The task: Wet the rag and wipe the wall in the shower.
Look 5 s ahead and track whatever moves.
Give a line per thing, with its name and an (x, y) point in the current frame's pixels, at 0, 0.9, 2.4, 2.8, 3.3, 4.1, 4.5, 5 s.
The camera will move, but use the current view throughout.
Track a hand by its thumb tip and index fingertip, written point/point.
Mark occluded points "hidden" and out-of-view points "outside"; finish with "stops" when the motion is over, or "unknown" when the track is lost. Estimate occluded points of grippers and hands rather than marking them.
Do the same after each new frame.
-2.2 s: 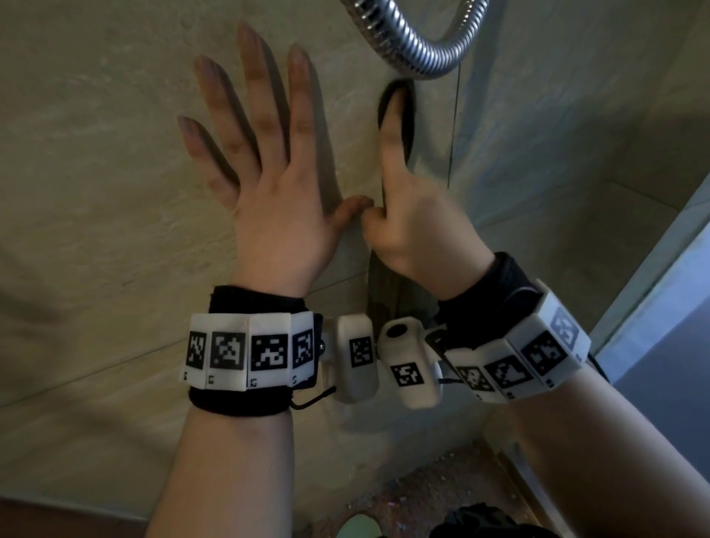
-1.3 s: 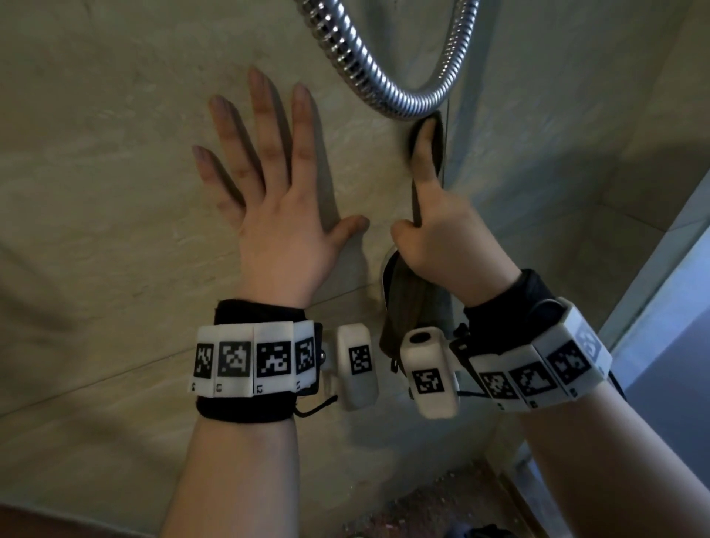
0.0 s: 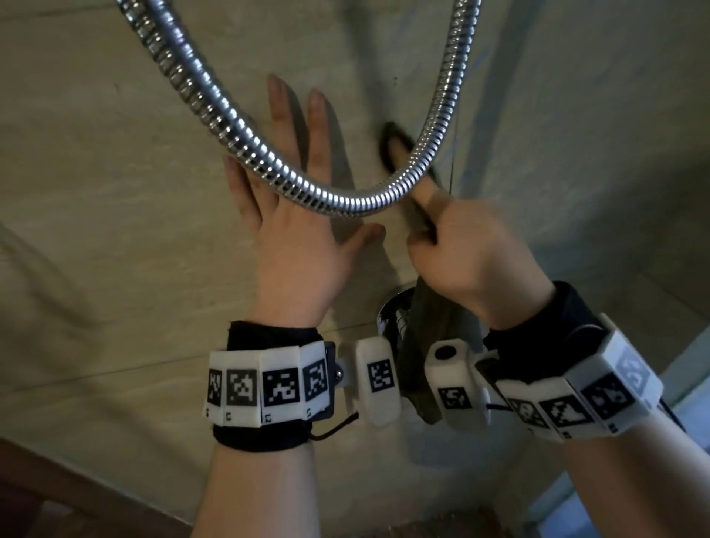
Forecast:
dark olive-green rag: (433, 294) (433, 290) (447, 290) (444, 315) (460, 338) (507, 359) (460, 336) (433, 347)
left hand: (381, 226)/(308, 108) (380, 225)/(305, 109) (384, 224)/(305, 106) (385, 225)/(305, 114) (372, 206)/(315, 108) (441, 259)/(442, 261) (432, 247)/(419, 254) (386, 239)/(386, 243)
right hand: (415, 230)/(398, 142) (414, 223)/(403, 136) (436, 233)/(447, 129) (426, 257)/(440, 151) (432, 281)/(422, 202) (466, 275)/(439, 269) (508, 287)/(479, 283) (499, 344)/(468, 326)

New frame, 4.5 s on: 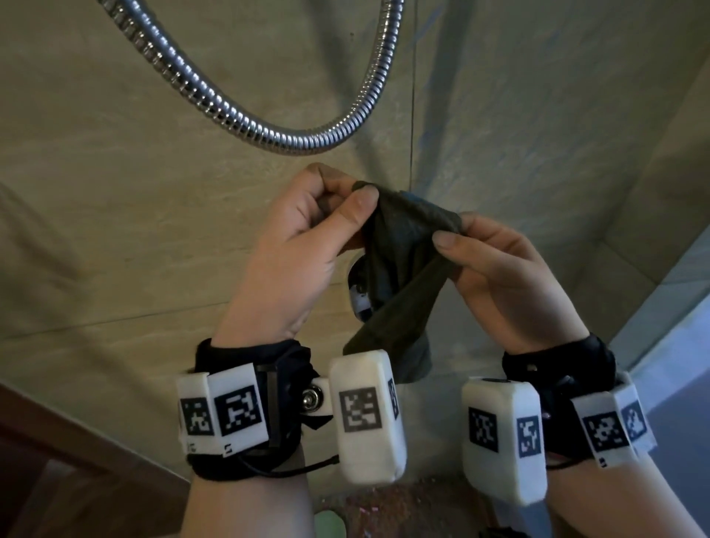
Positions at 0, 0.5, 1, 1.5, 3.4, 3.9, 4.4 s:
dark olive-green rag: (402, 277) (379, 288) (394, 262) (423, 239) hidden hidden (381, 222)
left hand: (377, 194)/(365, 201) (340, 190)/(338, 191) (344, 209)/(343, 218) (320, 135)/(313, 128) unknown
right hand: (443, 231)/(425, 233) (433, 282)/(416, 274) (449, 178)/(431, 153) (425, 158)/(413, 155) unknown

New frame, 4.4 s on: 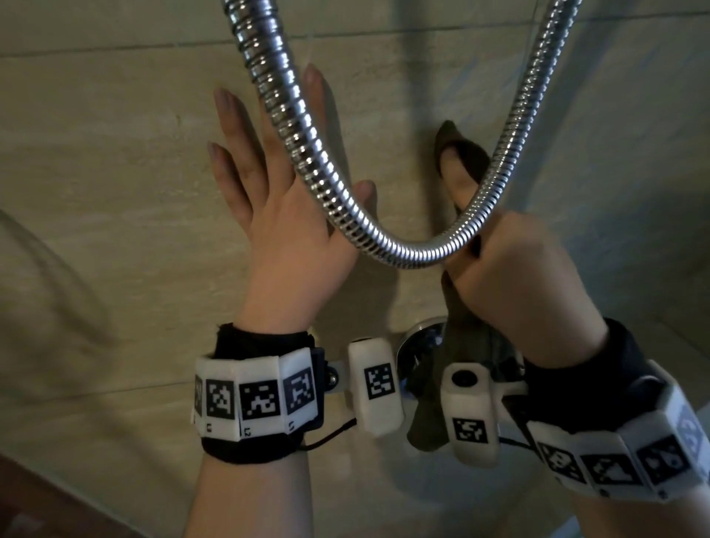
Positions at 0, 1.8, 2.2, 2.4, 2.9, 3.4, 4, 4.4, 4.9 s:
dark olive-green rag: (461, 311) (493, 306) (484, 338) (467, 347) (479, 323) (482, 325) (481, 317) (475, 302) (476, 308)
left hand: (366, 182)/(296, 94) (422, 158)/(293, 40) unknown
right hand: (454, 237)/(450, 153) (479, 233)/(471, 138) (458, 264)/(451, 178) (429, 279)/(410, 202) (443, 239)/(439, 155) (446, 253)/(439, 155) (438, 248)/(408, 158) (432, 226)/(416, 130) (432, 234)/(417, 139)

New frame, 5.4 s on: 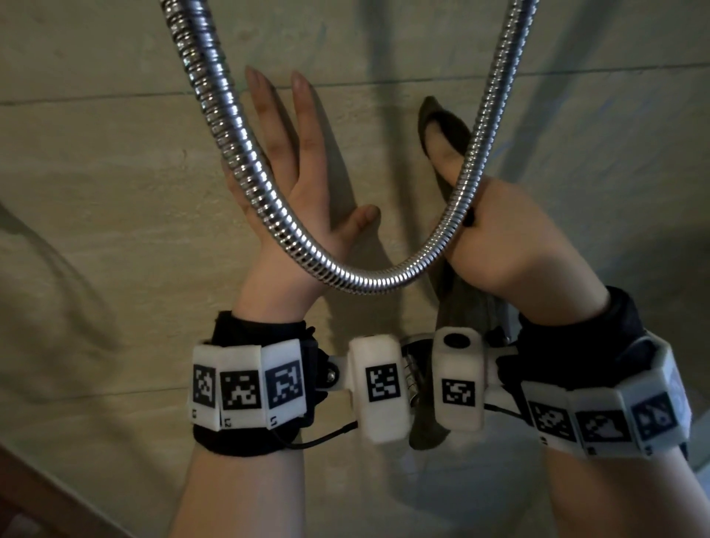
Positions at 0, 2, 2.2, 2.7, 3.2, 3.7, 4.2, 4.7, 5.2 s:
dark olive-green rag: (459, 294) (450, 344) (464, 316) (470, 324) (488, 346) (478, 330) (477, 331) (490, 278) (466, 349)
right hand: (434, 224)/(411, 122) (406, 275)/(378, 211) (430, 239)/(405, 151) (449, 254)/(431, 175) (469, 274)/(471, 190) (453, 253)/(452, 170) (448, 261)/(442, 178) (461, 190)/(457, 101) (430, 284)/(398, 218)

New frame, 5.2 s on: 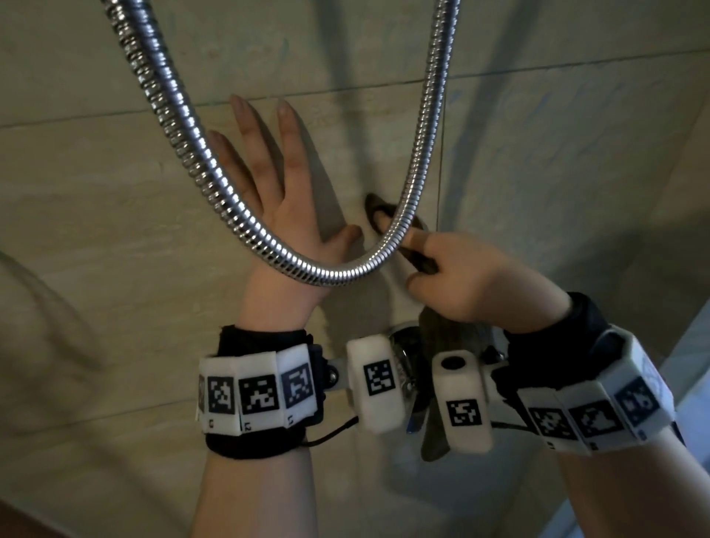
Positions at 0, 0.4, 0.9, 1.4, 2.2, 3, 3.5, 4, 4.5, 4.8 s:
dark olive-green rag: (446, 331) (452, 412) (500, 412) (485, 390) (461, 383) (482, 380) (489, 375) (500, 366) (485, 370) (489, 375)
left hand: (368, 228)/(275, 113) (386, 288)/(349, 187) (403, 291)/(355, 224) (430, 294)/(357, 265) (434, 292)/(366, 270) (468, 325)/(379, 285) (469, 328)/(378, 286) stops
right hand: (407, 273)/(372, 215) (430, 349)/(402, 270) (488, 361)/(482, 289) (473, 384)/(464, 326) (449, 384)/(441, 332) (468, 385)/(491, 329) (476, 377)/(504, 323) (488, 365)/(514, 307) (473, 374)/(503, 313) (481, 377)/(494, 323)

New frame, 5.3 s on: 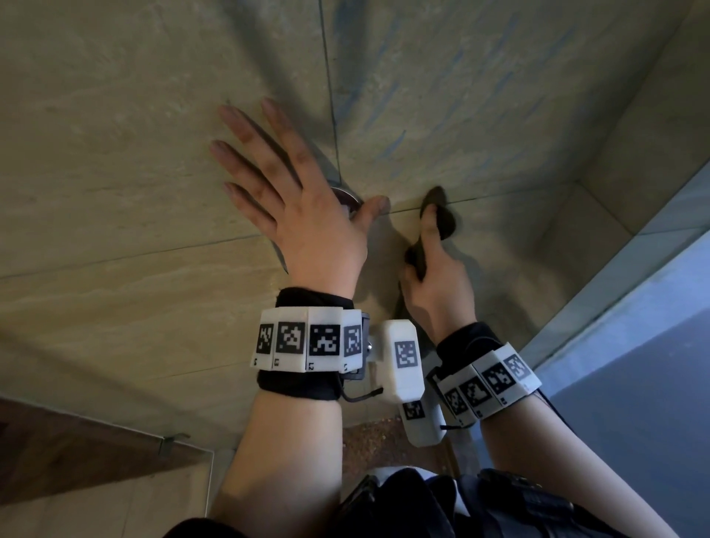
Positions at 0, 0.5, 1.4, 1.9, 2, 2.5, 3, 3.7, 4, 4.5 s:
dark olive-green rag: (417, 262) (454, 253) (445, 253) (475, 267) (475, 267) (469, 263) (496, 260) (504, 258) (487, 251) (461, 244)
left hand: (398, 198)/(264, 126) (399, 197)/(266, 126) (397, 196)/(264, 124) (398, 197)/(265, 126) (397, 197)/(263, 124) (397, 195)/(262, 125) (407, 194)/(265, 126) (427, 193)/(284, 135) stops
right hand: (405, 266)/(431, 197) (444, 249)/(499, 190) (435, 247)/(484, 187) (486, 239)/(545, 187) (487, 237)/(550, 186) (478, 241)/(535, 188) (501, 233)/(570, 185) (512, 233)/(573, 179) (484, 238)/(547, 183) (448, 245)/(485, 174)

